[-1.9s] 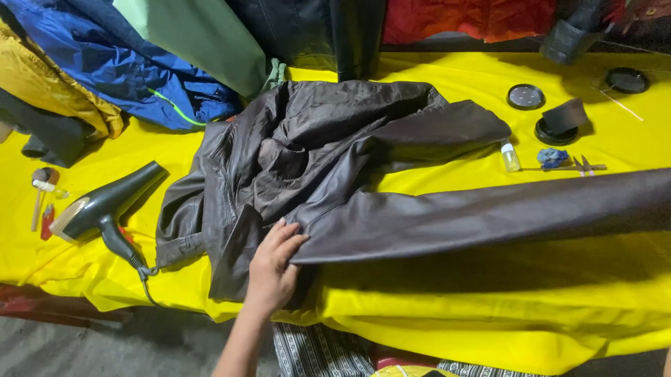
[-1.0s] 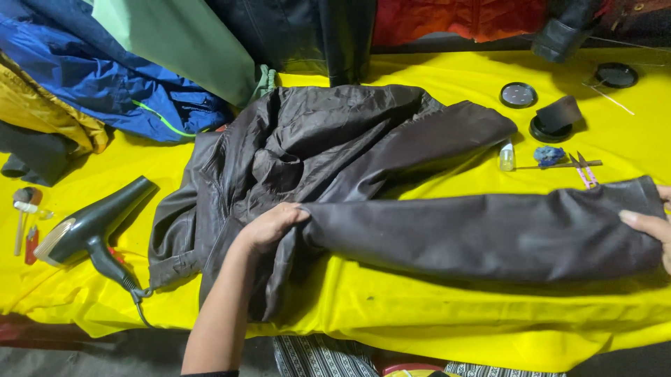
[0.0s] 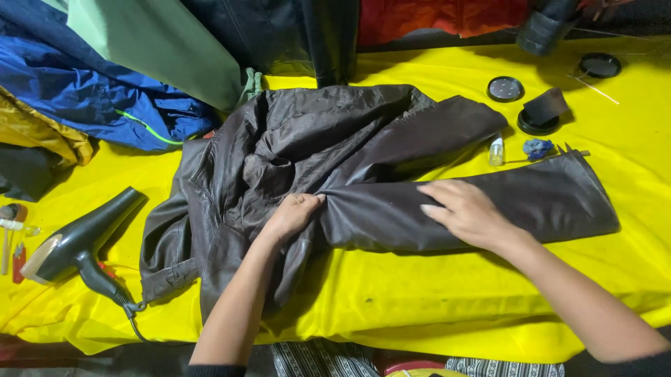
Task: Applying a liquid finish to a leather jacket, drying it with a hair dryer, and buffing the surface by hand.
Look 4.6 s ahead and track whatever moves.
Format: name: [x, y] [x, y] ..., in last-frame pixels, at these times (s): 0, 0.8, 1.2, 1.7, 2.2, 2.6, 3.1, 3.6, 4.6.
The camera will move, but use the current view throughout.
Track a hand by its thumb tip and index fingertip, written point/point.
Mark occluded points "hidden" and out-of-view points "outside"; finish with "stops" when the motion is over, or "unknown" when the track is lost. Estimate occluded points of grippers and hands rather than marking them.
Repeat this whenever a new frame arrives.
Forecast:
dark brown leather jacket: [312, 188] [314, 188] [325, 199] [317, 200] [317, 182] [328, 184] [327, 180] [334, 173] [329, 170]
left hand: [318, 201]/[320, 213] [395, 141]/[388, 146] [362, 143]/[336, 135] [310, 309]/[297, 262] [305, 165]/[297, 157] [344, 170]/[331, 146] [351, 208]/[336, 169] [349, 205]/[336, 169] [345, 193]/[328, 162]
right hand: [425, 206]/[421, 189] [415, 262]/[396, 247] [418, 224]/[406, 215] [423, 218]/[442, 220] [414, 160]/[441, 153] [421, 173]/[417, 143] [409, 200]/[413, 170] [433, 225]/[417, 209] [541, 110]/[559, 88]

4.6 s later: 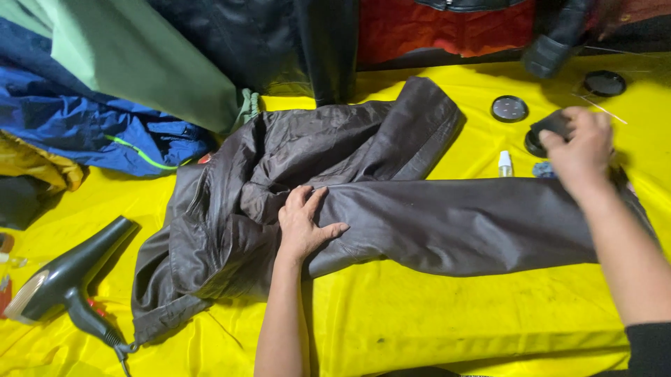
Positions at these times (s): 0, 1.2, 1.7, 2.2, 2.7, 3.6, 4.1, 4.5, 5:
dark brown leather jacket: [327, 199] [305, 203] [308, 201] [309, 201] [307, 200] [303, 203] [307, 200] stops
dark square sponge applicator: [551, 128] hidden [382, 255] [400, 265] [378, 229] [341, 201] [398, 203] [376, 234] [367, 213]
left hand: [344, 224]/[326, 190] [289, 208]/[277, 184] [311, 204]/[301, 186] [304, 198]/[301, 192] [309, 201]/[293, 189] [299, 217]/[281, 175] [312, 212]/[296, 182] [319, 214]/[297, 185] [299, 203]/[292, 185]
right hand: [545, 134]/[563, 112] [332, 219]/[322, 220] [388, 250]/[383, 257] [413, 250]/[398, 264] [385, 223]/[375, 227] [348, 195]/[341, 196] [413, 202]/[397, 202] [391, 234]/[371, 231] [379, 213]/[364, 207]

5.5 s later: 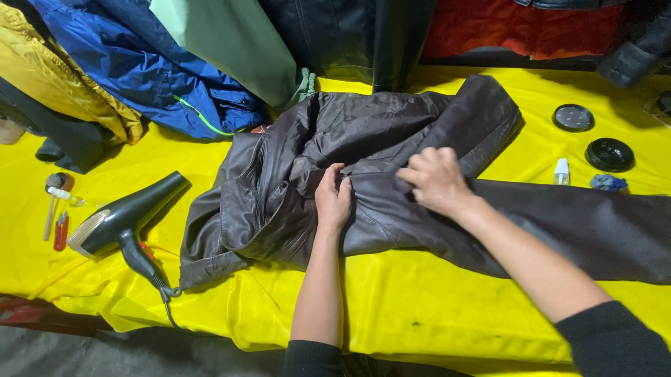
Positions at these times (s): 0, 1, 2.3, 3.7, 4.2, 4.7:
dark square sponge applicator: [406, 186] [351, 183] [428, 226] [617, 146] [619, 142] [462, 193]
left hand: [346, 181]/[342, 164] [322, 173]/[321, 161] [350, 182]/[340, 164] [349, 180]/[346, 169] [350, 180]/[345, 166] [371, 189]/[357, 181]
right hand: [416, 189]/[402, 177] [366, 190]/[359, 181] [438, 226]/[427, 222] [603, 157]/[623, 133] [619, 148]/[629, 134] [475, 195]/[455, 181]

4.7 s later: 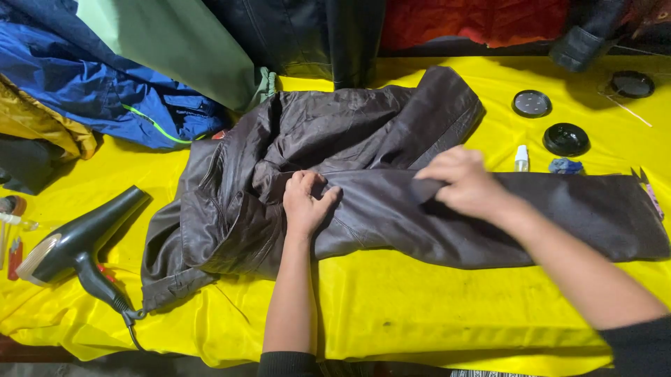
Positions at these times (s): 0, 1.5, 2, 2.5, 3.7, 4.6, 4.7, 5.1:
dark square sponge applicator: [426, 190] [407, 175] [367, 190] [338, 181] [379, 243] [387, 182] [414, 182] [409, 210]
left hand: [336, 192]/[322, 184] [332, 197]/[319, 186] [303, 182]/[300, 168] [287, 177]/[286, 166] [301, 179]/[295, 166] [300, 179]/[297, 168] stops
right hand: [439, 191]/[418, 178] [424, 177]/[403, 165] [384, 190]/[365, 178] [355, 180]/[338, 170] [394, 239]/[381, 238] [400, 180]/[382, 169] [428, 183]/[413, 177] [422, 209]/[405, 200]

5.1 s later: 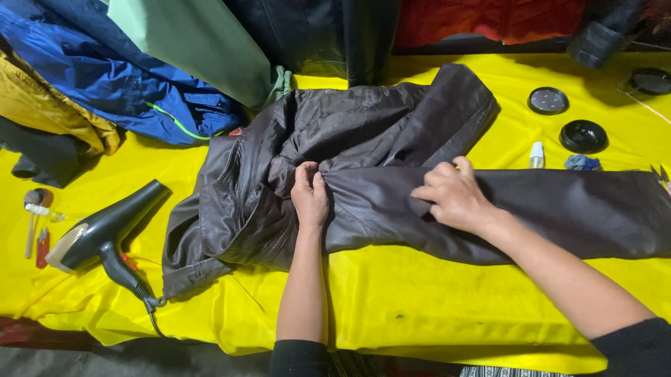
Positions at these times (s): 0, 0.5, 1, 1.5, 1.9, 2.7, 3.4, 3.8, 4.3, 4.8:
black and gold hair dryer: [106, 229] [106, 229] [106, 229] [106, 229] [106, 229] [106, 229] [106, 229] [106, 229] [101, 234] [32, 252]
dark square sponge applicator: [420, 205] [455, 239] [462, 260] [601, 122] [586, 123] [594, 118] stops
left hand: [316, 173]/[314, 163] [315, 172]/[313, 162] [314, 172]/[312, 163] [316, 175]/[315, 166] [315, 175]/[314, 166] [331, 179]/[316, 161] [307, 170]/[297, 153] [84, 271]/[64, 290] [120, 256]/[115, 276] [75, 285]/[66, 288]
right hand: [433, 205]/[416, 196] [469, 237]/[450, 230] [476, 256]/[454, 253] [590, 132]/[616, 118] [563, 142]/[610, 110] [426, 228]/[427, 202] [447, 207]/[454, 181] [444, 202]/[447, 184] stops

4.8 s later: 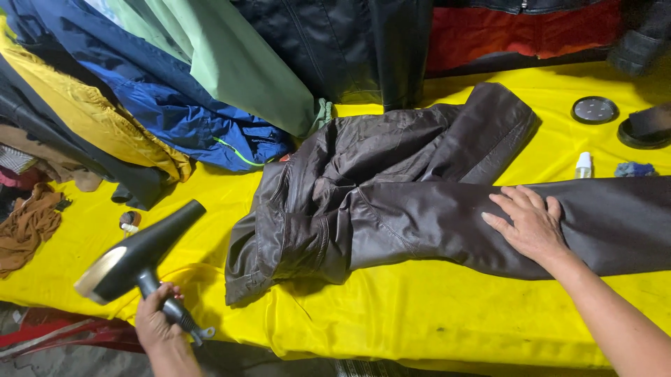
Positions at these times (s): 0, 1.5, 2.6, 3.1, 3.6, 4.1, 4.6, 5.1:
black and gold hair dryer: [141, 256] [335, 258] [307, 255] [382, 276] [351, 257] [149, 239] [171, 244] [178, 243]
left hand: [167, 284]/[161, 286] [342, 333]/[328, 285] [325, 321]/[303, 278] [381, 354]/[368, 294] [344, 327]/[338, 281] [149, 265]/[154, 269] [170, 261]/[175, 265] [174, 239]/[168, 249]
right hand: [487, 215]/[491, 199] [490, 239]/[490, 214] [409, 216]/[407, 196] [499, 235]/[497, 210] [467, 265]/[461, 230] [459, 262]/[454, 231] stops

